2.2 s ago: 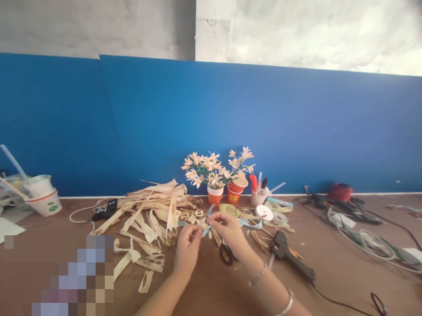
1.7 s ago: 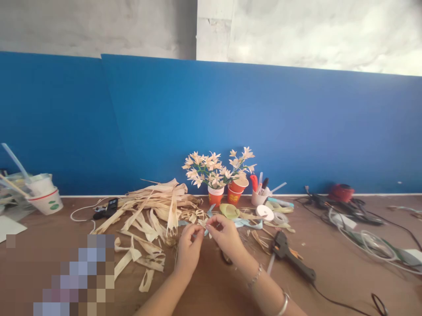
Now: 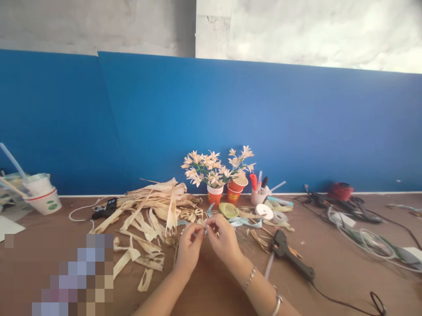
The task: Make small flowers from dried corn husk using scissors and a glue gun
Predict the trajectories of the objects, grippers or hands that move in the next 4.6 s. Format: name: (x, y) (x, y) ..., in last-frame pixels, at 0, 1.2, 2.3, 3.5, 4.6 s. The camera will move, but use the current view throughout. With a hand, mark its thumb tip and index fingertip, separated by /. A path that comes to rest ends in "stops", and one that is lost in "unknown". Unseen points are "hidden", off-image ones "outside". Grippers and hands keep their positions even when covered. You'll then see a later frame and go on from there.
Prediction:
right hand: (211, 227)/(207, 227) (210, 222)/(214, 228) (208, 227)/(210, 232) (205, 234)/(203, 238) (204, 232)/(207, 241)

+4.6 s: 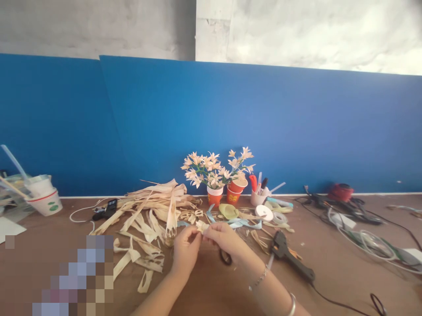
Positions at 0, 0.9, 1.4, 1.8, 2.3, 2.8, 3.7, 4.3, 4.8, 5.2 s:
small corn husk flower: (202, 227) (209, 236) (204, 229) (204, 230) (204, 229) (203, 229) (205, 228) (204, 228) (202, 226) (201, 226)
black hot glue gun: (286, 253) (286, 253) (286, 253) (286, 253) (286, 253) (286, 253) (286, 253) (284, 251) (249, 233) (221, 245)
left hand: (201, 233)/(202, 239) (209, 241)/(209, 247) (202, 235)/(203, 240) (204, 235)/(205, 241) (203, 234)/(203, 240) (205, 234)/(204, 241) (209, 235)/(205, 239) (207, 230)/(207, 240) (206, 230)/(204, 237) (205, 230)/(203, 236)

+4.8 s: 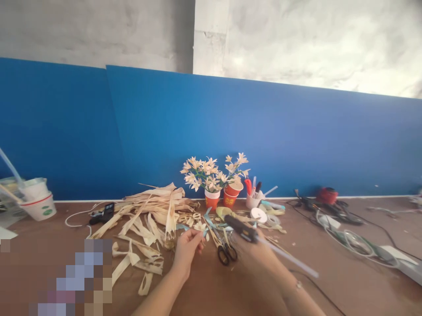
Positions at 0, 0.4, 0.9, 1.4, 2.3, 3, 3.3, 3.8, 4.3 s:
black hot glue gun: (245, 233) (219, 245) stops
right hand: (236, 234)/(236, 234) (224, 251)/(223, 251) (225, 252)/(225, 252) stops

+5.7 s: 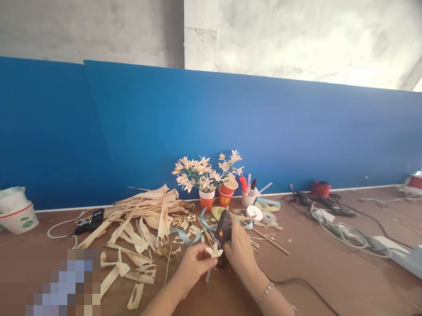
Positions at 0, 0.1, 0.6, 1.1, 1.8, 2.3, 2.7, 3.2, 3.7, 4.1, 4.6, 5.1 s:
small corn husk flower: (214, 252) (214, 249) (208, 244) (196, 232) (195, 232) (195, 232) (195, 232) (195, 231) (196, 232) (196, 233) (193, 231) (193, 229)
black hot glue gun: (224, 232) (222, 231) (219, 231) (222, 236) (217, 243) (216, 245) (216, 246) (217, 244) (219, 241) (237, 232) (274, 234) hidden
left hand: (220, 259)/(216, 257) (220, 258)/(215, 260) (215, 253)/(211, 255) (197, 233)/(196, 239) (198, 240)/(197, 246) (197, 244)/(196, 248) (196, 243)/(196, 247) (196, 239)/(197, 246) (196, 239)/(198, 245) (197, 239)/(198, 246) (196, 236)/(196, 243) (194, 233)/(194, 239)
right hand: (229, 241)/(226, 228) (229, 241)/(224, 230) (224, 242)/(220, 233) (223, 252)/(218, 246) (219, 254)/(217, 255) (220, 256)/(216, 256) (221, 257)/(217, 256) (220, 256)/(215, 254) (220, 257)/(214, 253) (239, 247)/(230, 248) (277, 242)/(272, 234) unknown

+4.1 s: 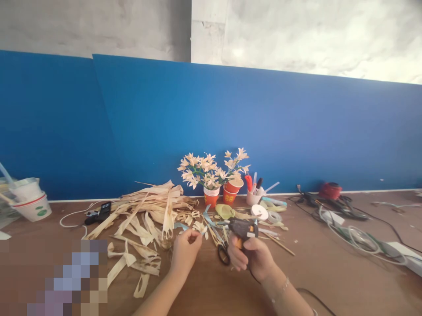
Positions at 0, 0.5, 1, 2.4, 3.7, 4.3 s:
black hot glue gun: (243, 231) (281, 235) hidden (281, 246) stops
right hand: (244, 245)/(234, 246) (283, 243)/(278, 234) unknown

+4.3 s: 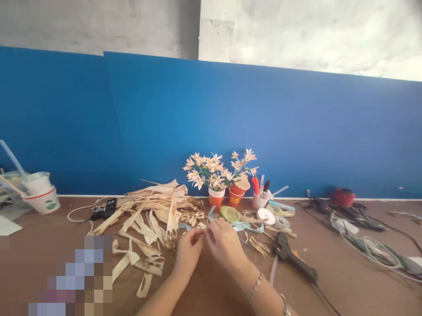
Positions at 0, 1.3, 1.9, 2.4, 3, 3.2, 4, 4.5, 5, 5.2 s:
small corn husk flower: (202, 227) (206, 231) (208, 235) (207, 235) (207, 234) (205, 232) (195, 226) (191, 221) (193, 222) (194, 223)
black-handled scissors: (228, 253) (228, 253) (228, 253) (228, 253) (228, 253) (228, 253) (226, 251) (234, 242) (222, 240) (219, 240)
left hand: (205, 235)/(207, 235) (208, 237)/(206, 242) (208, 242)/(203, 249) (205, 240)/(202, 248) (204, 240)/(203, 247) (201, 237)/(199, 245) (198, 226)/(194, 235) (195, 223)/(193, 226) (198, 225)/(196, 229) (199, 227)/(198, 229)
right hand: (210, 230)/(209, 236) (213, 234)/(215, 236) (215, 239)/(217, 242) (215, 241)/(218, 244) (217, 233)/(217, 235) (224, 222)/(226, 229) (236, 257)/(229, 246) (243, 247)/(231, 237) (234, 249)/(221, 240) (229, 247)/(217, 241)

